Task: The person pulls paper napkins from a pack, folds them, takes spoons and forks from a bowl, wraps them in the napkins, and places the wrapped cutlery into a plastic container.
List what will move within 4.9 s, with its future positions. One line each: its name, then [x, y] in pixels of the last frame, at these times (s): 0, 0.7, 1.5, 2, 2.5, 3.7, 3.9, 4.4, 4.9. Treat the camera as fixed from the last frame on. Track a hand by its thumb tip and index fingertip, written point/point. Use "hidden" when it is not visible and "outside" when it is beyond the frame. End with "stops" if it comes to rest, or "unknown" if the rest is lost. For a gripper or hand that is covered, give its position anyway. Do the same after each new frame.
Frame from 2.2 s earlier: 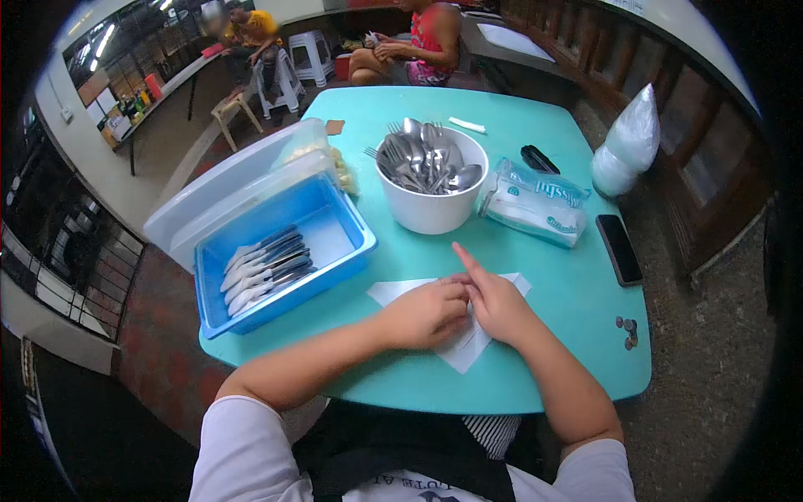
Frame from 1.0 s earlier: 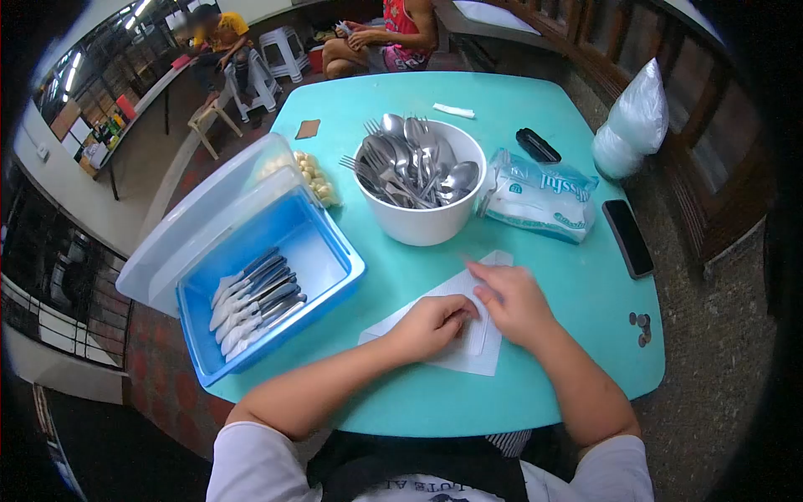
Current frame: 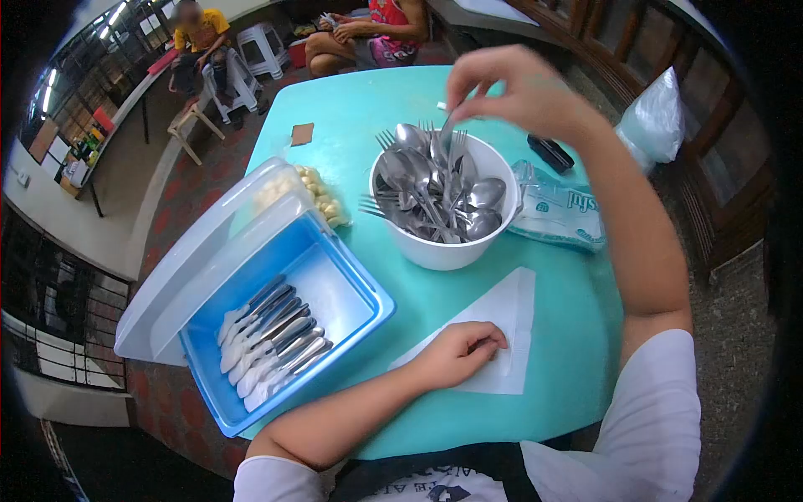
metal fork: [447, 141] [509, 409] [433, 135] [552, 120] [493, 329] [527, 340] [547, 326] [538, 305] [520, 315]
metal spoon: hidden hidden hidden [530, 225] [487, 386] [496, 335] [514, 331] [517, 323] [515, 322]
left hand: [492, 349]/[503, 350] [492, 349]/[501, 348] [495, 346]/[503, 343] [475, 310]/[502, 326] [473, 310]/[502, 316] [454, 291]/[479, 310] [475, 308]/[500, 312] [472, 305]/[495, 306] [469, 304]/[493, 306]
right hand: [458, 116]/[455, 107] [510, 392]/[497, 413] [444, 166]/[462, 153] [541, 145]/[551, 149] [481, 355]/[483, 355] [514, 363]/[527, 350] [532, 347]/[545, 335] [530, 324]/[535, 308] [513, 330]/[507, 312]

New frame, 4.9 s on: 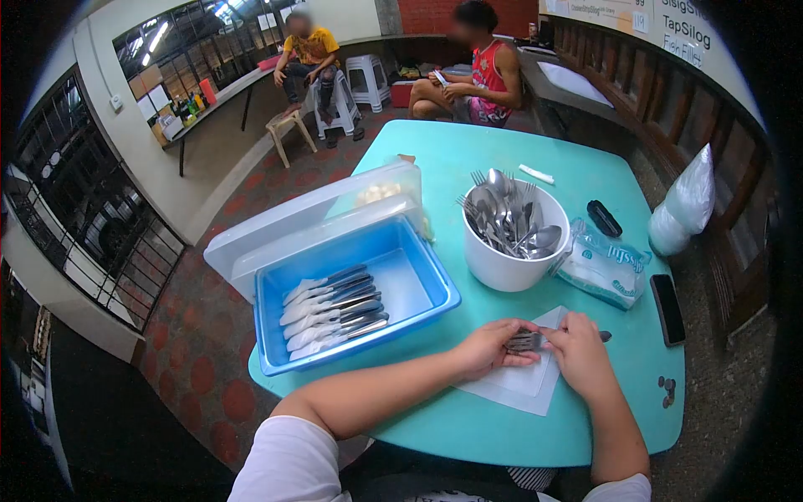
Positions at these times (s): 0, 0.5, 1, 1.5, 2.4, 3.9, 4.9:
white paper napkin: [524, 376] [524, 376] [524, 376] [524, 376] [524, 376] [526, 361] [517, 357]
metal fork: [555, 339] [541, 349] [539, 351] [539, 353] [539, 352] [570, 333] [559, 356]
metal spoon: [550, 344] [538, 351] [537, 353] [536, 354] [537, 353] [565, 331] [554, 355]
left hand: [516, 320]/[534, 329] [519, 326]/[536, 335] [520, 328]/[537, 339] [525, 340]/[538, 342] [524, 341]/[538, 340] [501, 349]/[509, 336] [494, 354]/[507, 329]
right hand: [547, 350]/[544, 334] [544, 355]/[547, 350] [550, 355]/[556, 364] [549, 357]/[554, 362] [550, 359]/[554, 362] [582, 341]/[586, 352] [569, 361]/[577, 372]

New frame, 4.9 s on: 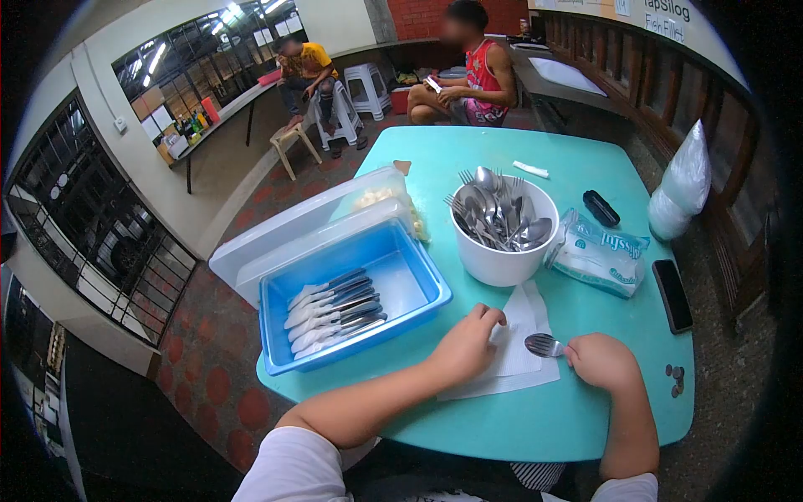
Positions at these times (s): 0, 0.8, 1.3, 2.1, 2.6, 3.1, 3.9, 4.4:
white paper napkin: [514, 351] [510, 352] [514, 344] [518, 354] [520, 356] [520, 355] [526, 362] [520, 369]
left hand: [490, 348]/[501, 323] [495, 343]/[504, 335] [498, 337]/[509, 320] [498, 346]/[522, 306] [500, 352]/[524, 318] [499, 352]/[516, 333] [495, 371]/[525, 333] [496, 371]/[530, 334]

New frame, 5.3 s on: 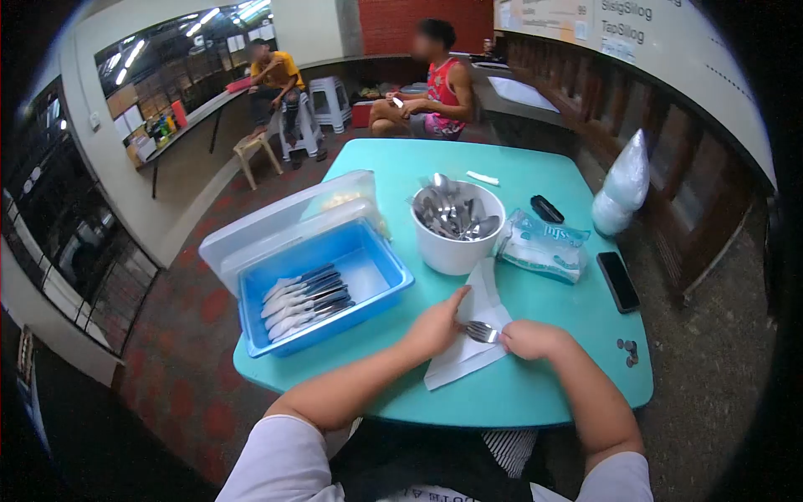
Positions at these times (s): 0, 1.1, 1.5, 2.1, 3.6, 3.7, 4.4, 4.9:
white paper napkin: [472, 336] [471, 333] [473, 334] [480, 339] [475, 199] [465, 180] [491, 186] [489, 202]
metal fork: [493, 335] [495, 336] [495, 334] [494, 334] [485, 230] [472, 219] [465, 223] [474, 231]
metal spoon: [489, 334] [492, 334] [492, 333] [490, 333] [483, 230] [469, 219] [463, 224] [476, 235]
left hand: [458, 332]/[465, 289] [462, 319]/[468, 280] [468, 321]/[476, 279] [481, 326]/[492, 291] [458, 215]/[449, 208] [440, 206]/[431, 194] [439, 200]/[436, 186] [443, 201]/[445, 191]
right hand: [502, 342]/[510, 350] [514, 343]/[512, 348] [505, 340]/[510, 343] [503, 340]/[508, 343] [499, 246]/[505, 255] [486, 237]/[493, 244] [482, 229]/[482, 230] [499, 267]/[505, 255]

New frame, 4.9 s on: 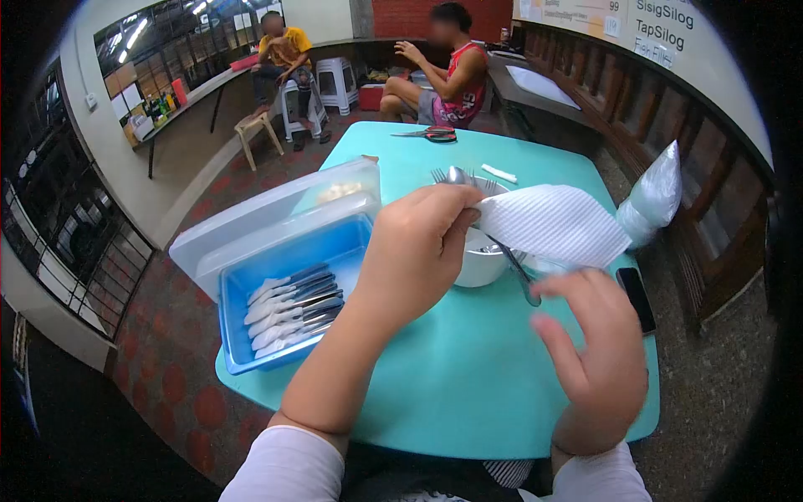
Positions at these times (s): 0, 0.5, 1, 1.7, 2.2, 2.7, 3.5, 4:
white paper napkin: [533, 221] [553, 268] [552, 279] [560, 255] [539, 272] [543, 262] [538, 256] [516, 230]
metal fork: [509, 257] [537, 301] [531, 300] [518, 276] [524, 302] [525, 295] hidden hidden
metal spoon: [512, 264] [538, 306] [532, 305] [520, 281] [525, 306] [526, 300] hidden hidden
left hand: [471, 212]/[476, 199] [516, 291]/[542, 262] [515, 286]/[535, 262] [495, 251]/[511, 237] [503, 286]/[519, 258] [509, 277]/[531, 254] [497, 240]/[533, 219] [469, 218]/[494, 203]
right hand: [540, 312]/[548, 295] [557, 302]/[560, 254] [555, 291]/[543, 249] [650, 248]/[648, 218] [531, 287]/[525, 225] [543, 267]/[537, 238] [536, 259]/[537, 245] [528, 278]/[529, 259]

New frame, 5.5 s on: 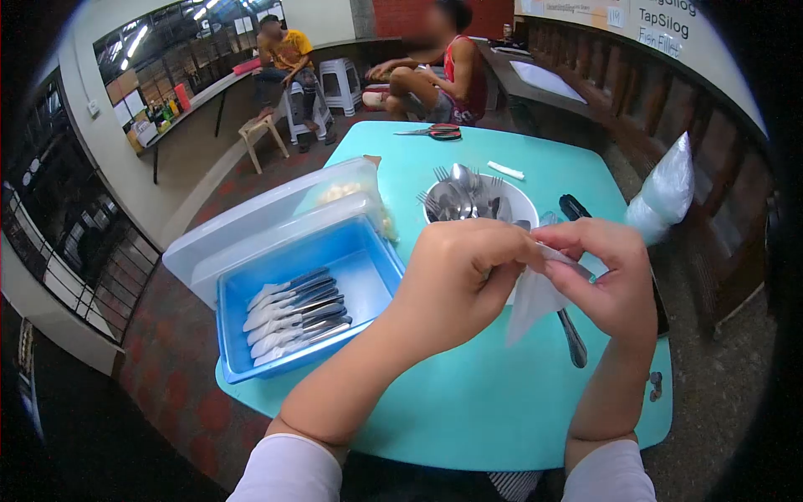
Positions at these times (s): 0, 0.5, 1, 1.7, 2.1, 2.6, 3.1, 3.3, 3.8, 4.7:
white paper napkin: [534, 291] [539, 324] [523, 352] [521, 265] [502, 190] [516, 196] [457, 153] [419, 141] [495, 181] [512, 201]
metal fork: [562, 316] [591, 359] [571, 371] [591, 263] [544, 154] [559, 170] [493, 104] [452, 82] [538, 144] [550, 196]
metal spoon: [565, 321] [594, 364] [576, 375] [596, 266] [550, 151] [565, 169] [497, 101] [456, 77] [544, 141] [556, 194]
left hand: [508, 260]/[531, 260] [532, 287]/[542, 286] [516, 313]/[515, 304] [487, 245]/[487, 236] [461, 190]/[462, 189] [481, 205]/[481, 202] [417, 162]/[422, 164] [378, 146]/[386, 146] [454, 180]/[452, 176] [484, 218]/[481, 214]
right hand: [550, 265]/[542, 237] [563, 300]/[584, 302] [529, 326]/[550, 321] [680, 226]/[677, 239] [476, 300]/[469, 261] [492, 262]/[488, 232] [491, 259]/[487, 252] [494, 269]/[489, 262] [474, 278]/[470, 251] [506, 252]/[498, 237]

